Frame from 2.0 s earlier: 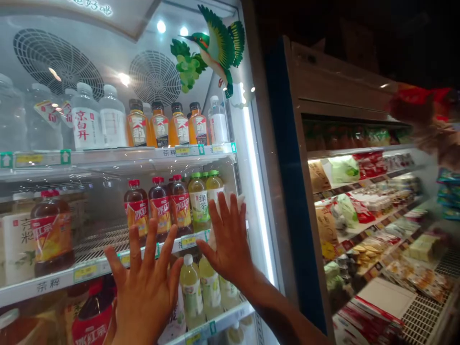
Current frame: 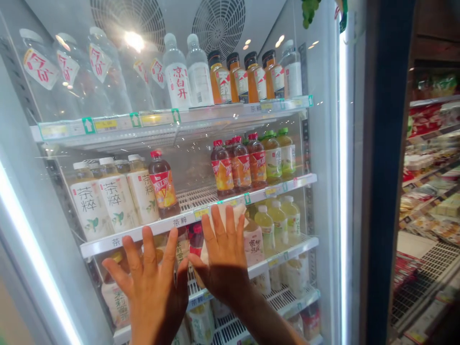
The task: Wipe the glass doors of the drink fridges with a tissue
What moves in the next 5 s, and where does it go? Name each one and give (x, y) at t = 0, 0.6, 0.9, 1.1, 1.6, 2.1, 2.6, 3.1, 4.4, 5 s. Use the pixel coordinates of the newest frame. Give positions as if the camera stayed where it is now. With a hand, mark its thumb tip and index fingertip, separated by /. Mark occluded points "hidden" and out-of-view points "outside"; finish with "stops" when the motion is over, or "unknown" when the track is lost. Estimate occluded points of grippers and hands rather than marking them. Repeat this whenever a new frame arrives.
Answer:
white tissue: (226, 218) (270, 190) (306, 180) (328, 178) (349, 152) (340, 146) (294, 159) (221, 155) (277, 209) (328, 182)
left hand: (187, 260)/(174, 234) (229, 243)/(225, 215) (269, 222)/(271, 195) (291, 211)/(297, 185) unknown
right hand: (187, 253)/(205, 216) (237, 227)/(252, 194) (276, 211)/(291, 180) (299, 201)/(313, 172) (322, 179)/(338, 151) (307, 177)/(327, 146) (257, 181)/(278, 146) (187, 198)/(198, 158) (253, 230)/(252, 201) (306, 219)/(318, 189)

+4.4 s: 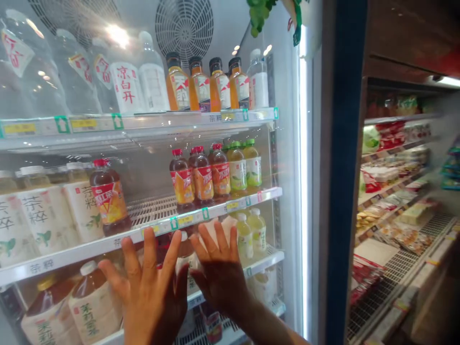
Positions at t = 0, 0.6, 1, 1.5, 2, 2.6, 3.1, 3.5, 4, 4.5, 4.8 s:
white tissue: (218, 233) (276, 203) (285, 230) (262, 239) (198, 235) (94, 288) (108, 290) (174, 252) (251, 210) (242, 163) (207, 158)
left hand: (186, 263)/(178, 235) (243, 251)/(247, 225) (245, 268)/(250, 245) (222, 279)/(223, 256) (156, 300)/(149, 277) outside outside/(1, 330) (120, 300)/(105, 276) (210, 248)/(218, 221) (202, 212)/(211, 177) (165, 207)/(168, 167)
right hand: (190, 256)/(192, 224) (253, 241)/(262, 212) (263, 262)/(269, 234) (242, 266)/(245, 243) (177, 284)/(172, 258) outside/(16, 339) (91, 337)/(53, 321) (156, 305)/(141, 270) (238, 263)/(231, 225) (235, 221)/(220, 180) (203, 221)/(179, 176)

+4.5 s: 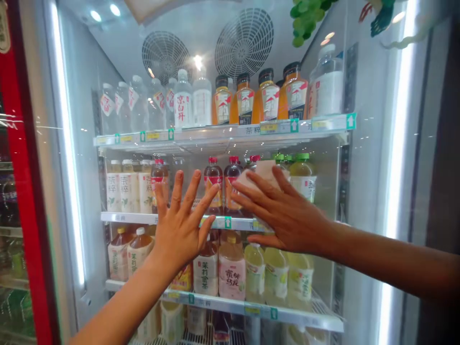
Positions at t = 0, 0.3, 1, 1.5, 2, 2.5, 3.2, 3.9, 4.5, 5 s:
white tissue: (261, 179) (224, 168) (134, 118) (114, 104) (113, 57) (150, 92) (212, 120) (204, 225) (174, 245) (174, 248)
left hand: (211, 215)/(218, 185) (183, 201)/(185, 171) (119, 172)/(108, 145) (98, 141)/(90, 113) (91, 108)/(92, 74) (121, 138)/(116, 104) (177, 165)/(173, 129) (162, 248)/(154, 223) (132, 256)/(122, 232) (128, 255)/(117, 234)
right hand: (243, 235)/(231, 191) (210, 222)/(196, 179) (126, 171)/(116, 132) (103, 143)/(97, 101) (106, 110)/(108, 60) (140, 133)/(136, 85) (178, 165)/(186, 122) (172, 250)/(185, 216) (153, 255)/(158, 233) (154, 261)/(158, 238)

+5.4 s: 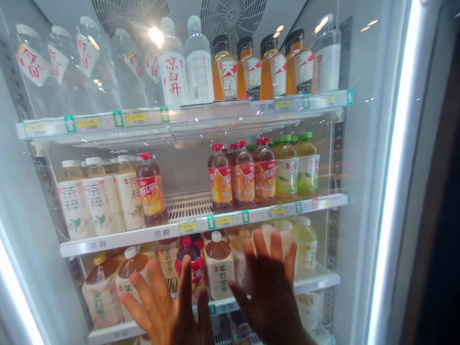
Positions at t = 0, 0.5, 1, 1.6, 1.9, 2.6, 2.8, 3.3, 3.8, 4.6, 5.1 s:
white tissue: (272, 242) (338, 191) (324, 211) (190, 201) (144, 210) (152, 218) (178, 206) (270, 204) (344, 150) (280, 227) (253, 316)
left hand: (198, 280)/(188, 262) (251, 263)/(263, 238) (230, 253)/(239, 223) (131, 265)/(121, 236) (86, 271)/(56, 247) (101, 272)/(72, 249) (130, 264)/(111, 236) (243, 247)/(249, 215) (296, 225)/(315, 189) (198, 301)/(197, 278) outside
right hand: (232, 274)/(244, 240) (292, 243)/(316, 202) (287, 253)/(292, 208) (159, 284)/(150, 231) (109, 289)/(91, 237) (123, 290)/(109, 232) (149, 291)/(140, 224) (263, 280)/(243, 217) (327, 239)/(311, 172) (243, 287)/(252, 242) outside/(227, 328)

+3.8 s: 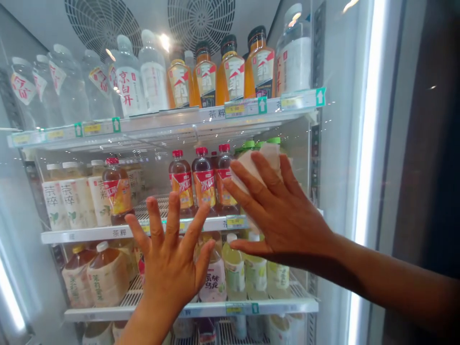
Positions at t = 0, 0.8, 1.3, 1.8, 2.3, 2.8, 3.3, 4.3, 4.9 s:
white tissue: (257, 168) (201, 241) (176, 322) outside outside outside outside outside outside
left hand: (209, 241)/(206, 209) (130, 298)/(112, 277) (127, 338)/(106, 333) outside outside outside outside outside outside
right hand: (227, 259)/(224, 189) (161, 293)/(166, 252) outside/(146, 328) unknown

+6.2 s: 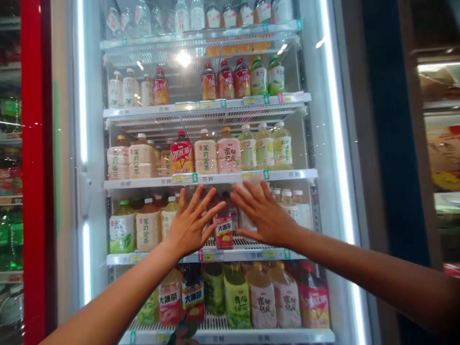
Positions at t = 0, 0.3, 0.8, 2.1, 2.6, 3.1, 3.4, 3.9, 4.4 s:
white tissue: (249, 191) (200, 195) (151, 173) (145, 231) (181, 193) (180, 215) (154, 209) (174, 202) (193, 280)
left hand: (215, 224)/(225, 202) (170, 214)/(174, 191) (134, 229)/(129, 206) (115, 249)/(109, 223) (148, 235)/(144, 208) (154, 234)/(144, 205) (138, 236)/(126, 207) (135, 249)/(122, 220) (155, 293)/(145, 270)
right hand: (234, 233)/(230, 197) (191, 229)/(180, 191) (143, 222)/(136, 184) (137, 267)/(124, 230) (170, 249)/(161, 209) (170, 258)/(161, 216) (149, 252)/(136, 212) (150, 265)/(148, 224) (169, 295)/(174, 262)

